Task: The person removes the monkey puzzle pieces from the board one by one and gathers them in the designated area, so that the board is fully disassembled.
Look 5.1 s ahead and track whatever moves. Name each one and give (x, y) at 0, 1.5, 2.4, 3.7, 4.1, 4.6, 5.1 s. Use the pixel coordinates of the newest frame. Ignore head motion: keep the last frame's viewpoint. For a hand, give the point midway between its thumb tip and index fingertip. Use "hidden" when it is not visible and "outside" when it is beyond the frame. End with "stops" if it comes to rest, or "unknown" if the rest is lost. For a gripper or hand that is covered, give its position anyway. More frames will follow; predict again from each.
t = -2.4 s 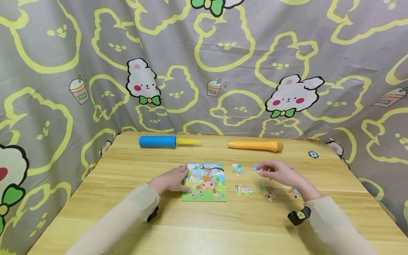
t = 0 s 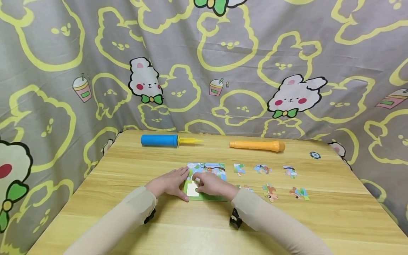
green corner puzzle piece with yellow and pink flowers: (193, 189) (242, 208) (249, 223) stops
right hand: (193, 187) (248, 205) (254, 220) (213, 191) stops

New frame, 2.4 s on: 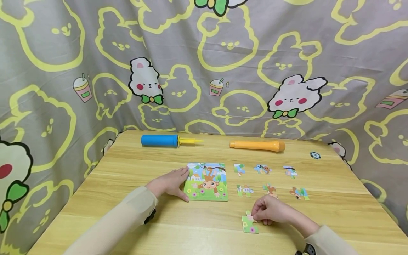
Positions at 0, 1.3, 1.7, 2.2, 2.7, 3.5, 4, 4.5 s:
green edge puzzle piece with pink flower: (207, 193) (207, 193) (206, 193) (206, 192) (206, 191) (221, 185) (256, 201) (276, 221)
right hand: (254, 220) (213, 191) (210, 191) (210, 194) (210, 192) (227, 182) (262, 197) (282, 215)

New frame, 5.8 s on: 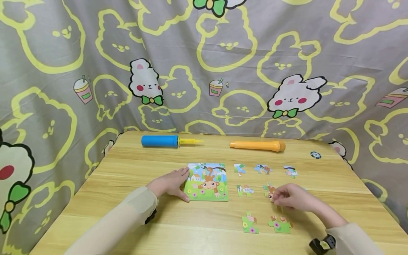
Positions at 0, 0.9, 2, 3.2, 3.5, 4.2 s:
green corner puzzle piece with monkey paw and yellow flower: (220, 191) (220, 191) (217, 190) (236, 185) (256, 191) hidden
right hand: (275, 204) (220, 188) (218, 189) (242, 184) (263, 189) unknown

